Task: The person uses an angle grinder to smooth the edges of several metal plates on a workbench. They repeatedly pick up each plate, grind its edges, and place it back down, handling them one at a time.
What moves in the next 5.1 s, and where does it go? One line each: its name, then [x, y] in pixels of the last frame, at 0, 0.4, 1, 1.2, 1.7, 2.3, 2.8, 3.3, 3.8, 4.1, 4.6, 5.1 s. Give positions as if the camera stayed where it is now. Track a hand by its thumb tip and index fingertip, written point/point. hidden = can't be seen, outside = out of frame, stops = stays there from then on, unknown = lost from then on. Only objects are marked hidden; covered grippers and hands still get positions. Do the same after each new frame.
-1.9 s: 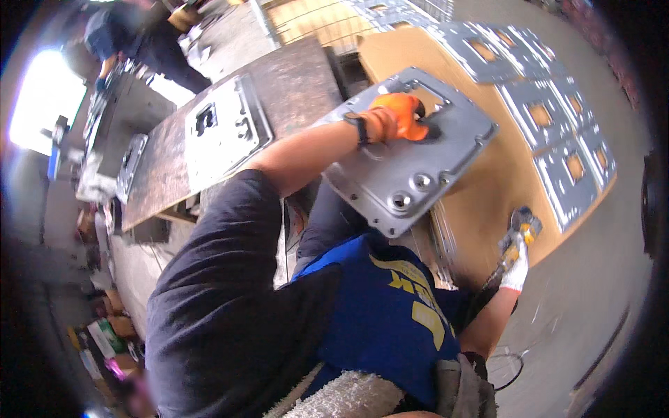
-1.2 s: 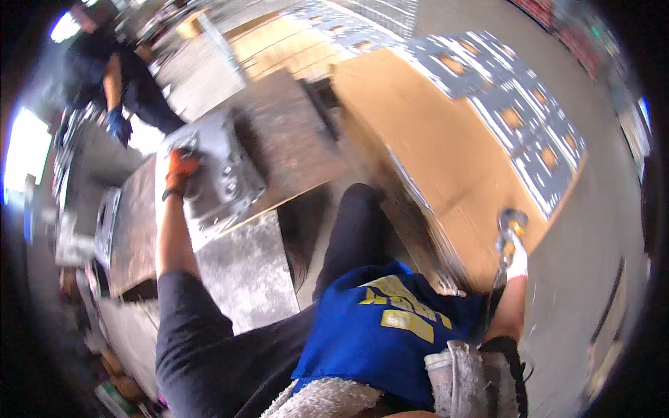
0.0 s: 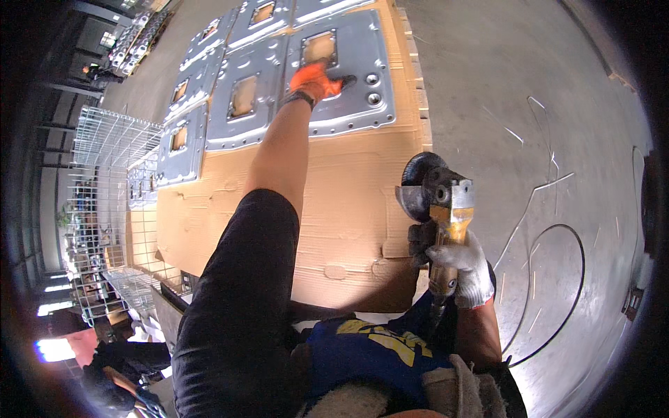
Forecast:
yellow angle grinder: [447, 219] [473, 218] [420, 228] [408, 210] [408, 204] [394, 201] [372, 204] [382, 208] [417, 209] [414, 208] [414, 202] [417, 199]
gray metal plate with square cutout: [340, 76] [351, 124] [331, 221] stops
gray metal plate with square cutout: [183, 146] [183, 146] [183, 146] [183, 146] [190, 144] [196, 160] [162, 224] [168, 252] [197, 225] stops
gray metal plate with square cutout: [247, 95] [247, 95] [247, 95] [247, 95] [247, 95] [247, 95] [247, 95] [247, 95] [247, 95] [257, 91] [246, 141] [257, 201]
left hand: [345, 82]/[331, 61] [351, 124]/[338, 115] [245, 159]/[227, 155] [216, 146]/[191, 143] [206, 133]/[196, 132] [207, 156]/[199, 155] [152, 220]/[149, 202] [106, 225]/[124, 211] [196, 122]/[185, 124] [301, 101]/[272, 92] [252, 190]/[243, 159] [250, 215]/[244, 209]
right hand: [431, 250]/[430, 227] [462, 245]/[450, 214] [416, 260]/[410, 236] [403, 247]/[408, 224] [408, 240]/[414, 217] [392, 230]/[395, 211] [362, 220]/[364, 198] [367, 218]/[367, 203] [398, 234]/[404, 214] [396, 231]/[406, 212] [397, 221]/[399, 203] [400, 210]/[399, 201]

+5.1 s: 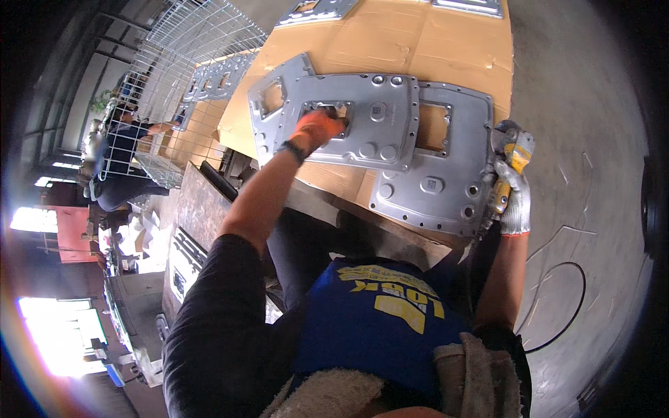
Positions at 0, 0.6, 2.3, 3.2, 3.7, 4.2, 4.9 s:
yellow angle grinder: [512, 162] [514, 171] [365, 197] [362, 197] [364, 202] [360, 202] [360, 197]
gray metal plate with square cutout: [350, 120] [355, 143] [352, 167] stops
left hand: [341, 127]/[331, 123] [347, 127]/[337, 131] [365, 208]/[397, 206] [369, 205]/[392, 208] [366, 211]/[389, 208] [372, 210]/[395, 209] [350, 204]/[384, 200]
right hand: [499, 165]/[496, 160] [504, 170]/[500, 162] [361, 199]/[363, 196] [355, 195]/[357, 192] [360, 203]/[361, 200] [354, 201]/[357, 199] [354, 193]/[355, 196]

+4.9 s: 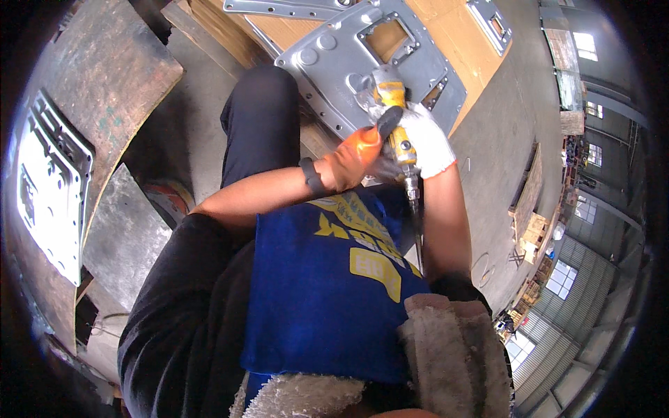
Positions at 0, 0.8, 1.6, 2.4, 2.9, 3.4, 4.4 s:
yellow angle grinder: [392, 113] [395, 132] [397, 134] [448, 141] [439, 142] [439, 146] [439, 177]
gray metal plate with square cutout: [358, 71] [358, 71] [358, 71] [366, 66] [171, 109] [58, 167] [78, 204]
left hand: [390, 116]/[407, 127] [390, 149]/[398, 145] [371, 158]/[376, 150] [374, 67]/[362, 48] [187, 51]/[157, 41] [25, 168]/[23, 169] [431, 197]/[440, 189]
right hand: [392, 106]/[379, 106] [396, 126]/[385, 121] [397, 136]/[385, 132] [449, 145]/[442, 134] [445, 135]/[437, 127] [440, 137]/[433, 131] [432, 181]/[425, 177]

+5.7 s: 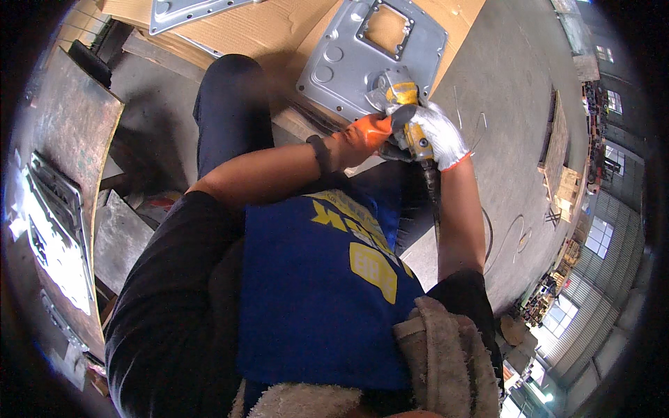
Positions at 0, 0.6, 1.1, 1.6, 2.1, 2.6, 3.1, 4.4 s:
yellow angle grinder: [406, 110] [412, 117] [414, 112] [408, 102] [410, 106] [409, 111] [411, 115] [427, 121]
left hand: [402, 127]/[412, 125] [409, 135]/[423, 129] [407, 116]/[419, 125] [407, 101]/[418, 117] [405, 106]/[417, 120] [394, 133]/[402, 129] [405, 124]/[416, 132] [382, 119]/[384, 110]
right hand: [404, 109]/[398, 105] [407, 115]/[401, 116] [407, 106]/[402, 109] [405, 97]/[397, 101] [404, 101]/[399, 103] [405, 110]/[402, 110] [408, 114]/[403, 114] [420, 121]/[415, 115]

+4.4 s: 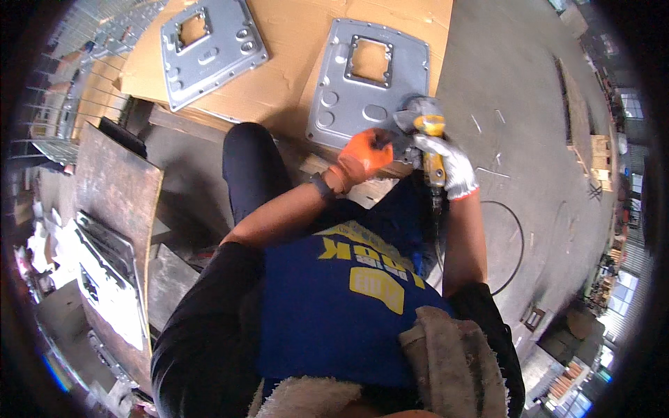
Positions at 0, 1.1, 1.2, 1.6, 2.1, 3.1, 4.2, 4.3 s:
yellow angle grinder: [429, 136] [461, 130] [462, 129] [453, 131] [455, 138] [444, 138] [404, 109] [383, 108]
gray metal plate with square cutout: [370, 88] [338, 132] [309, 151] [107, 334] [96, 296] [88, 283] stops
gray metal plate with square cutout: [211, 47] [211, 47] [211, 47] [211, 47] [211, 47] [227, 43] [313, 80] [313, 80]
left hand: [387, 146]/[388, 138] [364, 94]/[342, 84] [339, 100]/[317, 87] [90, 240]/[84, 226] [80, 256]/[82, 263] [233, 39]/[211, 35] [412, 123]/[419, 136] [392, 102]/[408, 115]
right hand: [421, 138]/[417, 134] [471, 123]/[461, 110] [471, 122]/[460, 109] [457, 121]/[445, 117] [458, 123]/[450, 122] [440, 144]/[433, 138] [403, 109]/[388, 112] [378, 105]/[368, 111]

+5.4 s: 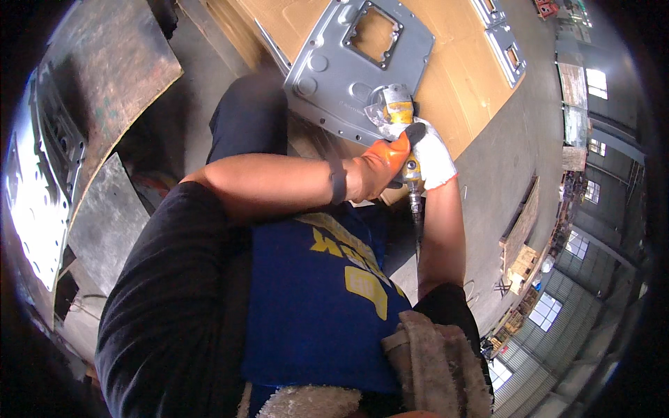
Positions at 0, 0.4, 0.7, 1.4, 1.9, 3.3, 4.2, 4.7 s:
yellow angle grinder: [399, 125] [396, 126] [400, 130] [403, 130] [404, 131] [401, 132] [425, 146] [426, 144]
gray metal plate with square cutout: [360, 65] [360, 65] [360, 65] [360, 65] [360, 65] [360, 65] [349, 63] [176, 92]
left hand: [409, 130]/[410, 141] [411, 129]/[412, 141] [411, 132]/[414, 144] [410, 122]/[406, 132] [416, 128]/[418, 143] [415, 142]/[411, 149] [374, 66]/[355, 50] [180, 41]/[149, 37]

